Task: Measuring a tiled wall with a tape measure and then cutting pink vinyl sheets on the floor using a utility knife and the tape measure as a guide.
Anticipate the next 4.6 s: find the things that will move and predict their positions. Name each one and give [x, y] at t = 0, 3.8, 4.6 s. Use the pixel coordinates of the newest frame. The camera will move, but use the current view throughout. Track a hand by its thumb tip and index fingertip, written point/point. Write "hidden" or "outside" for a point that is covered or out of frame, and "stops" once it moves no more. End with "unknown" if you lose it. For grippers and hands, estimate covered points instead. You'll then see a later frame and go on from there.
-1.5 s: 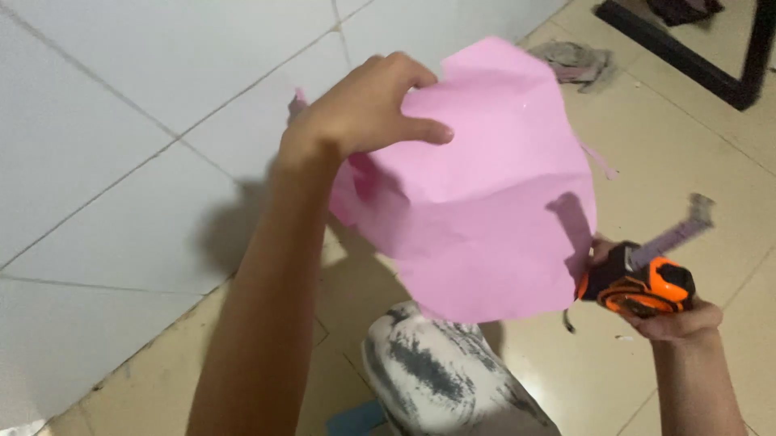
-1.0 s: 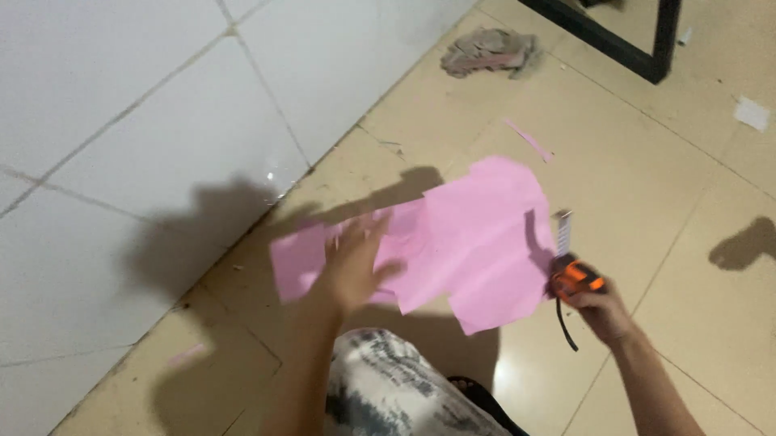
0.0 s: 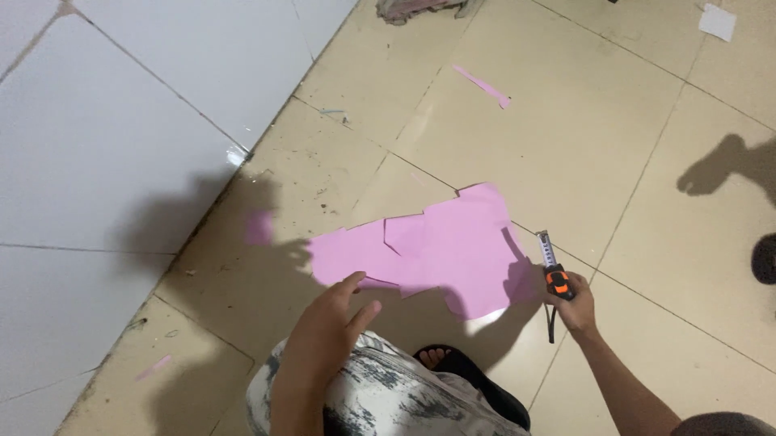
large pink vinyl sheet: [430, 254] [444, 267] [444, 267]
orange and black tape measure: [558, 282] [541, 328] [541, 328]
utility knife: hidden [219, 388] [309, 178]
translucent white plastic scraper: hidden [694, 248] [431, 207]
left hand: [375, 308]/[358, 274] [214, 434]/[215, 389] [335, 198]/[331, 209]
right hand: [543, 297]/[559, 275] [684, 293]/[685, 266] [456, 199]/[439, 192]

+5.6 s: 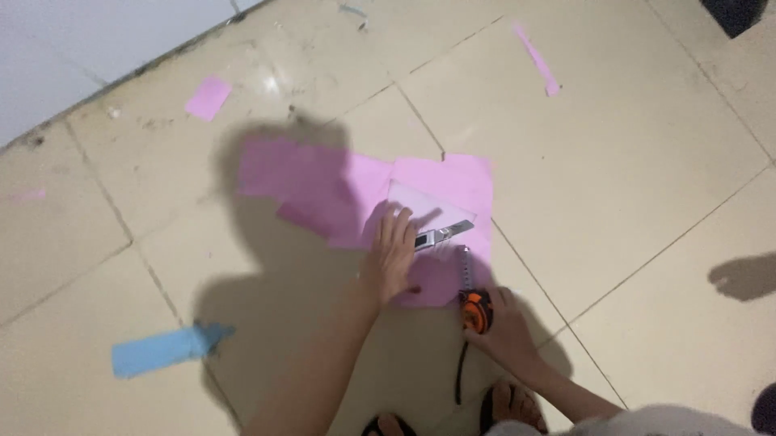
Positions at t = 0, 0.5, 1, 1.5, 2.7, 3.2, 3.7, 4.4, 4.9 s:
large pink vinyl sheet: [370, 218] [363, 221] [345, 228] stops
orange and black tape measure: [477, 311] [486, 310] [499, 293] [477, 300] [487, 296] [488, 294] [491, 294] [471, 292] [471, 292]
utility knife: [433, 237] [399, 225] [439, 222] [448, 226] [445, 226] [447, 226] [447, 227] [477, 210] [588, 218]
translucent white plastic scraper: [430, 216] [413, 216] [403, 212] [393, 218] stops
left hand: [399, 249]/[411, 225] [429, 272]/[375, 216] [411, 246]/[413, 226] [419, 242]/[425, 228] [438, 255]/[423, 233] [462, 277]/[425, 232] [436, 253]/[426, 235] [485, 237]/[477, 225] [554, 222]/[547, 217]
right hand: [469, 334]/[483, 290] [480, 343]/[497, 293] [496, 325]/[508, 274] [483, 336]/[489, 278] [493, 334]/[504, 283] [493, 331]/[505, 282] [491, 327]/[507, 285] [545, 286]/[543, 271] [586, 233]/[589, 220]

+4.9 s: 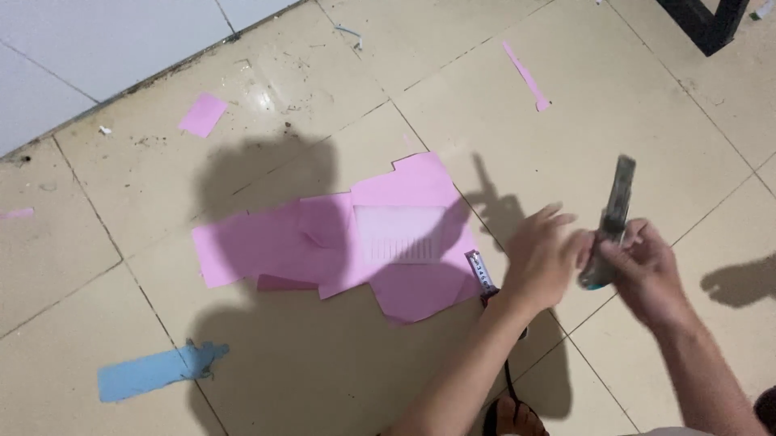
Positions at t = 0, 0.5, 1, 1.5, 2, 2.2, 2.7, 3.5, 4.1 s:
orange and black tape measure: [495, 300] [514, 306] [516, 309] [523, 312] [522, 312] [523, 313] [524, 309] hidden hidden
utility knife: [611, 228] [525, 236] [517, 239] [515, 240] [511, 239] [508, 240] [508, 239] [527, 225] [523, 221]
left hand: [579, 233]/[569, 227] [540, 303]/[489, 259] [539, 311]/[494, 258] [539, 306]/[500, 265] [531, 305]/[493, 266] [532, 311]/[495, 272] [531, 308]/[496, 273] [533, 304]/[497, 269] [532, 299]/[495, 259]
right hand: [610, 243]/[612, 230] [535, 248]/[525, 235] [532, 240]/[515, 234] [526, 237]/[513, 234] [533, 231]/[512, 227] [531, 236]/[529, 235] [528, 233]/[524, 232] [518, 232]/[525, 237] [514, 225]/[523, 233]

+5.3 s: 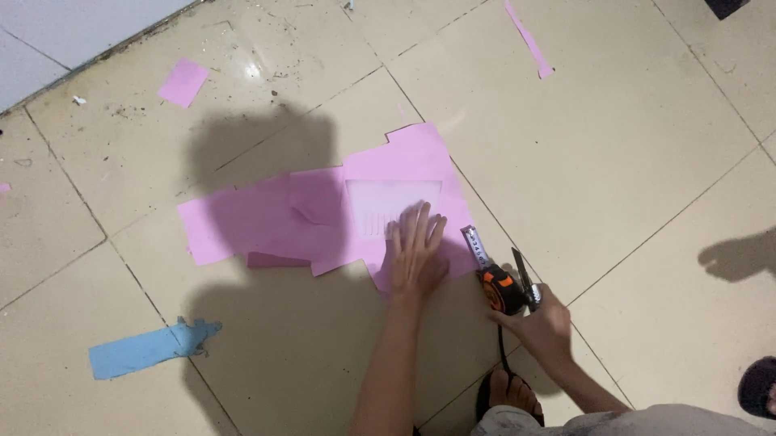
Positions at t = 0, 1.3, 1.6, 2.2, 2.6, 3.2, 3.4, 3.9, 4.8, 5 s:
orange and black tape measure: [501, 289] [512, 249] stops
utility knife: [530, 288] [546, 230] [541, 232] [545, 233] [541, 230] [542, 228] [541, 228] [589, 222] [467, 308] [470, 309]
left hand: [434, 252]/[439, 215] [443, 257]/[455, 234] [438, 287]/[457, 244] [446, 269]/[465, 245] [444, 282]/[466, 246] [443, 283]/[465, 245] [444, 272]/[462, 245] [439, 249]/[464, 230] [433, 242]/[431, 232] [446, 252]/[439, 231]
right hand: [492, 317]/[524, 299] [530, 265]/[527, 235] [528, 267]/[528, 240] [531, 267]/[531, 239] [530, 264]/[528, 237] [527, 264]/[528, 236] [528, 261]/[527, 233] [566, 249]/[574, 207] [458, 317]/[459, 315] [463, 316]/[464, 321]

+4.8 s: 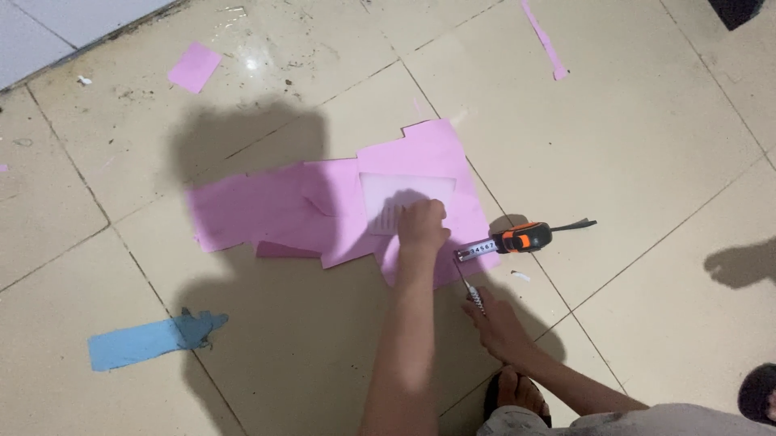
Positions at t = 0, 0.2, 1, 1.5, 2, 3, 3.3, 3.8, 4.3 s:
utility knife: [475, 298] [479, 298] [478, 301] [480, 298] [479, 300] [487, 285] [481, 289] stops
left hand: [442, 231]/[440, 220] [455, 241]/[448, 219] [449, 253]/[441, 215] [450, 246]/[440, 216] [448, 238]/[445, 219] [440, 219]/[440, 207] stops
right hand: [467, 306]/[467, 304] [472, 306]/[472, 311] [472, 309]/[473, 315] [470, 305]/[477, 315] [472, 311]/[472, 304] [476, 279]/[481, 287] [474, 294]/[480, 308] [473, 293]/[482, 309] [468, 287]/[477, 302]

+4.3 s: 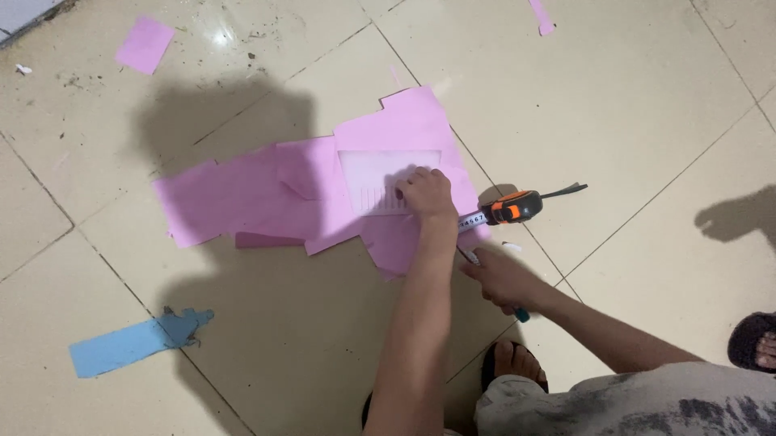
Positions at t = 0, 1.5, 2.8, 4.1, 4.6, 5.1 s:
orange and black tape measure: [514, 208] [514, 208] [529, 210] [553, 255] [520, 268] [520, 217]
utility knife: [474, 260] [471, 265] [567, 194] [574, 238] [543, 263] [546, 207]
left hand: [432, 193]/[430, 185] [429, 195]/[428, 184] [414, 213]/[416, 155] stops
right hand: [464, 260]/[474, 274] [462, 261]/[469, 280] [539, 237]/[554, 180] [547, 271]/[566, 244] [513, 288]/[534, 261] [533, 230]/[533, 202]

